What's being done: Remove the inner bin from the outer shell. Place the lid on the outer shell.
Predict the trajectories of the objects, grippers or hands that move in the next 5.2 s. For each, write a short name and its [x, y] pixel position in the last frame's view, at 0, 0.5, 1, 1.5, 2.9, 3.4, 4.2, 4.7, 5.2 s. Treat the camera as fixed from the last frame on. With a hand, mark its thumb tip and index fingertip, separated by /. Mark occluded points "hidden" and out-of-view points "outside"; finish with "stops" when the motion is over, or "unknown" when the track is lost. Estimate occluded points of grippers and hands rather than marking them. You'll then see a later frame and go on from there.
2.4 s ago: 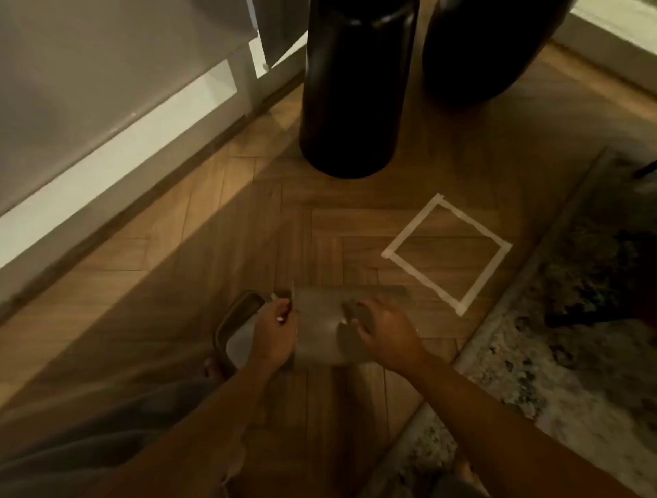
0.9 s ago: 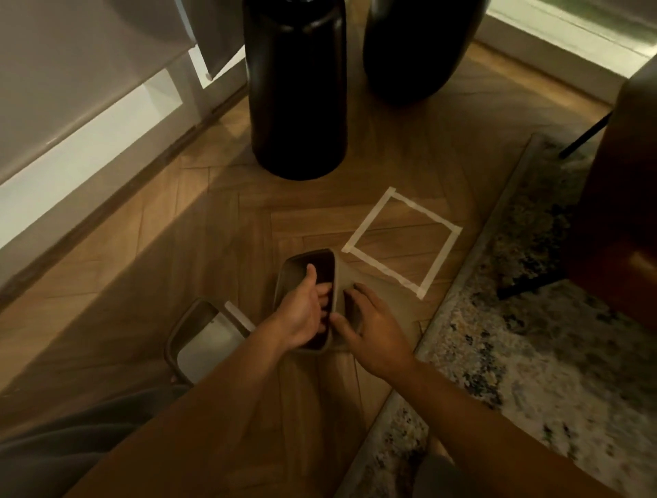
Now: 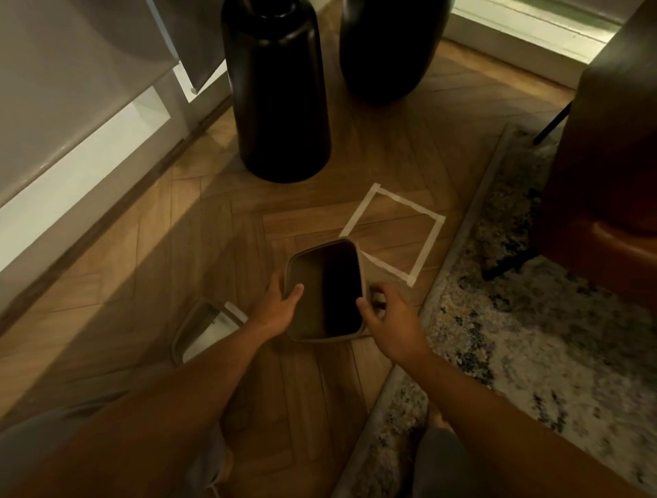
beige plastic trash can body: [328, 292] [318, 285] [325, 296] [347, 304] [337, 324] stops
beige lid with white swing flap: [208, 333] [208, 333] [208, 333] [208, 333] [210, 346] [181, 320] [227, 283] [300, 228] [343, 265]
left hand: [300, 283]/[279, 272] [290, 286]/[287, 277] [284, 280]/[285, 259] [294, 285]/[290, 262] unknown
right hand: [361, 297]/[372, 283] [358, 293]/[354, 277] [355, 323]/[357, 303] [362, 318]/[393, 292] [241, 335]/[248, 330] [223, 300]/[235, 295] [258, 216]/[249, 225] [361, 211]/[347, 211] [404, 253]/[388, 255]

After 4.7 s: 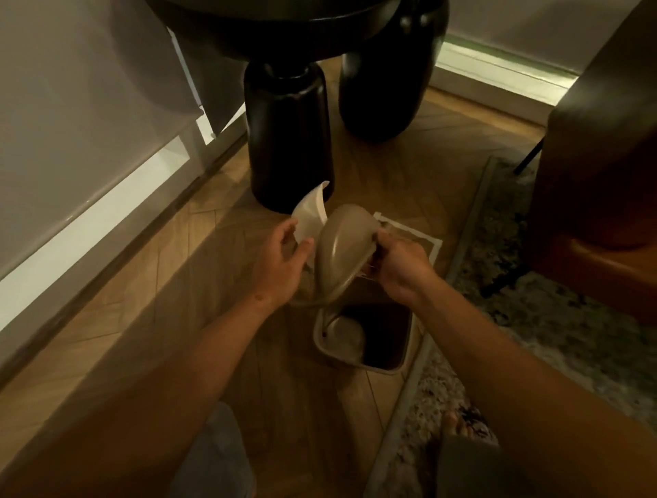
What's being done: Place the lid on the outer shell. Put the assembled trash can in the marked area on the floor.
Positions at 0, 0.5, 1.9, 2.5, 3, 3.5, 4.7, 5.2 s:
beige plastic trash can body: [362, 331] [362, 331] [362, 331] [362, 331] [362, 331] [367, 348] [375, 313] [388, 285]
beige lid with white swing flap: [331, 249] [363, 282] [370, 315] [364, 323] [365, 321] [372, 315] [387, 281] [404, 244]
left hand: [311, 237]/[299, 219] [325, 255]/[325, 260] [334, 291]/[328, 284] [319, 303]/[326, 304] [317, 300]/[322, 304] [354, 353]/[331, 282] [360, 318]/[348, 268] [374, 275]/[366, 238]
right hand: [377, 235]/[365, 235] [414, 271]/[399, 273] [400, 263]/[402, 257] [325, 290]/[336, 270] [327, 285]/[337, 261] [380, 340]/[415, 283] [383, 328]/[423, 290] [400, 286]/[439, 254]

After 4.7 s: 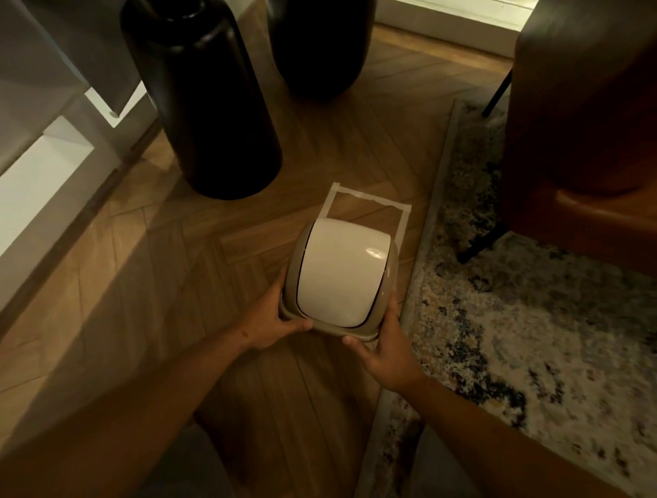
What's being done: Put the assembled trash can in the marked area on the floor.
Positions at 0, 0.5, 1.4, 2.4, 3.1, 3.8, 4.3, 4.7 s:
beige plastic trash can body: [335, 313] [346, 276] [370, 205] [372, 193] [374, 224] [366, 223] [367, 228] [367, 228]
beige lid with white swing flap: [342, 275] [358, 224] [386, 147] [387, 134] [391, 165] [382, 165] [384, 170] [384, 172]
left hand: [315, 324]/[295, 263] [329, 267]/[315, 222] [358, 182]/[352, 143] [341, 157]/[336, 142] [337, 179]/[337, 174] [329, 177]/[329, 167] [331, 185]/[330, 176] [331, 188]/[330, 178]
right hand: [343, 334]/[388, 278] [360, 276]/[403, 230] [385, 191]/[428, 157] [414, 178]/[417, 171] [440, 203]/[431, 207] [417, 197]/[413, 199] [422, 203]/[415, 204] [422, 207]/[421, 205]

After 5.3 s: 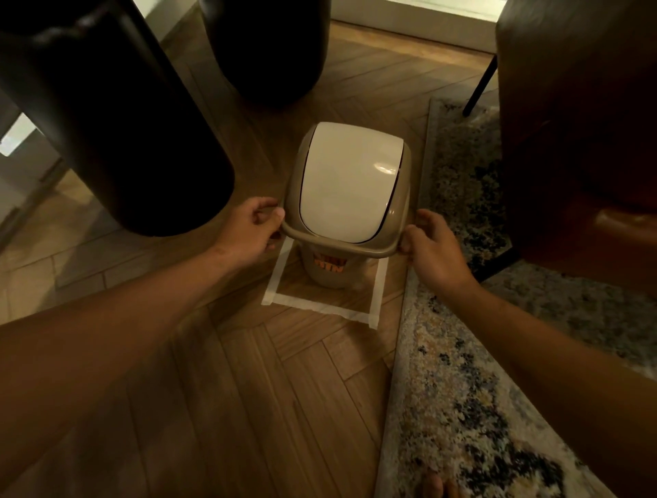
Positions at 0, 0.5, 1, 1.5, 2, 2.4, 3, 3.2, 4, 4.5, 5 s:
beige plastic trash can body: [336, 264] [334, 265] [334, 250] [334, 253] [335, 253] [336, 252] [334, 248] [333, 250] stops
beige lid with white swing flap: [349, 186] [348, 185] [349, 170] [351, 174] [351, 174] [350, 174] [350, 173] [349, 175] stops
left hand: [281, 210]/[275, 197] [325, 241]/[311, 211] [325, 221]/[313, 204] [325, 227]/[310, 201] [326, 242]/[309, 213] [318, 251]/[281, 185] [320, 223]/[303, 153] [314, 223]/[300, 156] [316, 228]/[300, 163] [314, 230]/[293, 151] [314, 232]/[293, 152]
right hand: [407, 222]/[417, 208] [349, 261]/[375, 223] [350, 240]/[369, 214] [356, 241]/[373, 216] [347, 249]/[370, 221] [372, 250]/[420, 210] [352, 225]/[415, 157] [356, 224]/[414, 160] [348, 236]/[410, 161] [350, 236]/[407, 169] [356, 240]/[404, 172]

